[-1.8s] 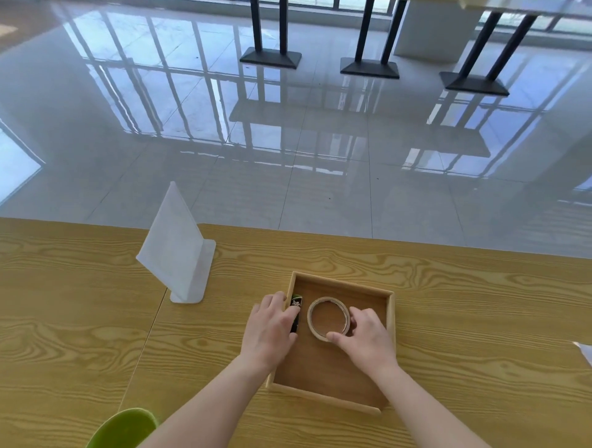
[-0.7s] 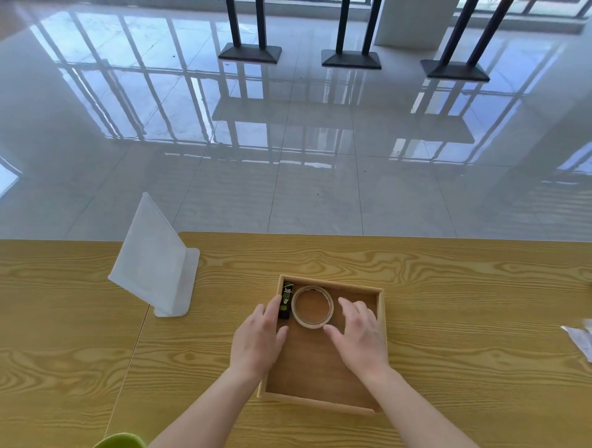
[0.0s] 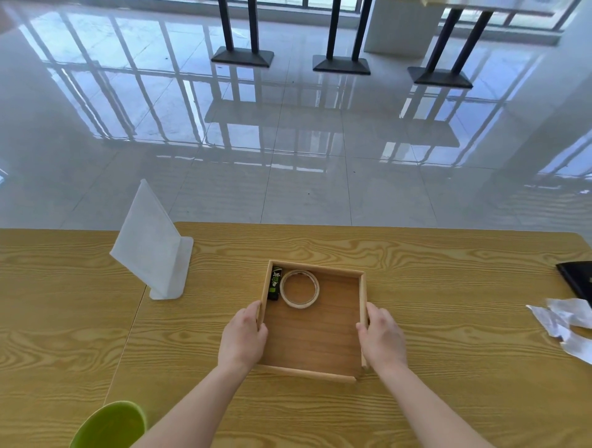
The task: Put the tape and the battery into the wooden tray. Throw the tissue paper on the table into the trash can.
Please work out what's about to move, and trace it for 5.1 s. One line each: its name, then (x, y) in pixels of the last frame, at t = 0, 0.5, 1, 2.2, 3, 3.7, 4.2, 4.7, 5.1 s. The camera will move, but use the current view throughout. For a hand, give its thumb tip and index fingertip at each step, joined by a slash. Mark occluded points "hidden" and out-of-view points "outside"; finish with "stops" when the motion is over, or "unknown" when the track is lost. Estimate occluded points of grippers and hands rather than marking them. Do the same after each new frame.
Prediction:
wooden tray: (313, 321) (283, 308) (252, 286) (243, 277) (237, 270) stops
left hand: (262, 320)/(256, 296) (231, 319)/(222, 299) (197, 295)/(190, 278) (177, 297)/(181, 294) (191, 302)/(182, 273) (258, 322)/(234, 280) (319, 336)/(303, 285) (450, 386)/(447, 322) outside
right hand: (360, 321)/(366, 304) (327, 299)/(333, 279) (290, 278)/(296, 258) (277, 271)/(286, 255) (272, 276)/(283, 258) (281, 305)/(289, 276) (339, 327)/(351, 289) (480, 389)/(500, 355) outside

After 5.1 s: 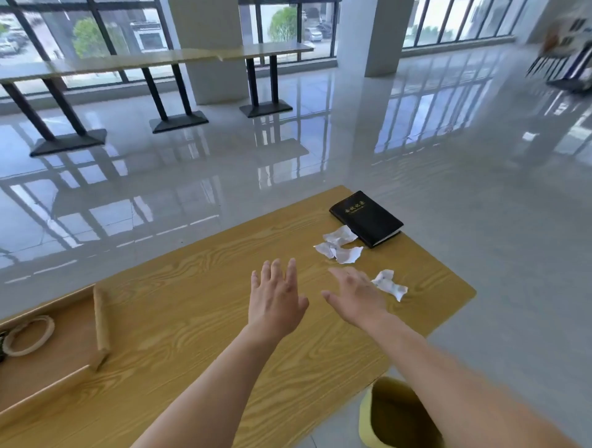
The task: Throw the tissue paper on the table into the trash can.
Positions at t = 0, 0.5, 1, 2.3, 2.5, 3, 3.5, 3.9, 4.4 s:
crumpled white tissue: (389, 285) (389, 285) (385, 281) (426, 306) (454, 325) (506, 394) (448, 433) (430, 432) (446, 417)
crumpled white tissue: (349, 255) (349, 255) (349, 255) (387, 271) (411, 293) (468, 377) (414, 411) (405, 419) (437, 416)
left hand: (304, 293)/(290, 254) (346, 279)/(341, 260) (355, 266)/(353, 254) (377, 290)/(387, 289) (409, 305)/(411, 315) (476, 384)/(476, 398) (418, 414)/(419, 423) (407, 423)/(409, 424) (430, 418)/(429, 408)
right hand: (322, 289)/(331, 268) (381, 281)/(384, 267) (385, 282)/(390, 266) (432, 305)/(426, 301) (458, 325)/(453, 322) (512, 397)/(508, 391) (453, 430)/(446, 419) (433, 430)/(435, 422) (455, 421)/(456, 409)

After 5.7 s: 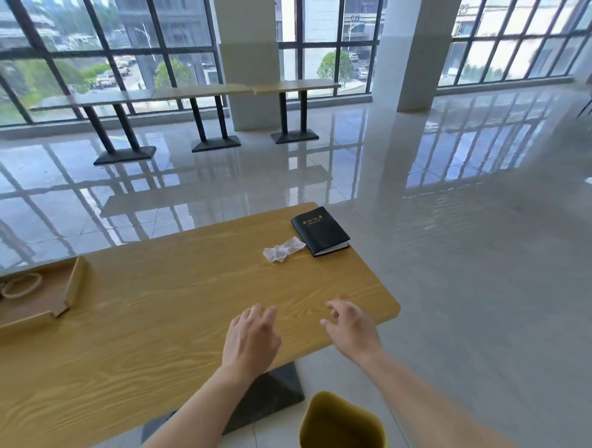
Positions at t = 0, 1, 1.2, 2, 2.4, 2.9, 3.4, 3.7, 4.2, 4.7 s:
crumpled white tissue: (276, 253) (276, 253) (275, 254) (269, 258) (277, 265) (305, 299) (327, 326) (345, 361) (353, 405) (341, 434)
crumpled white tissue: (293, 245) (293, 245) (291, 244) (287, 246) (300, 255) (340, 287) (367, 322) (378, 354) (382, 398) (364, 430)
left hand: (273, 329)/(275, 309) (262, 252)/(261, 249) (270, 248)/(263, 248) (256, 248)/(261, 245) (263, 257)/(270, 251) (289, 288)/(295, 281) (311, 312)/(319, 306) (333, 343)/(340, 335) (349, 388)/(350, 384) (335, 420)/(339, 412)
right hand: (321, 317)/(328, 299) (282, 250)/(284, 243) (280, 250)/(284, 240) (286, 243)/(286, 249) (300, 255)/(302, 260) (340, 289)/(339, 289) (364, 323)/(362, 318) (376, 351)/(373, 349) (381, 395)/(379, 389) (365, 430)/(364, 435)

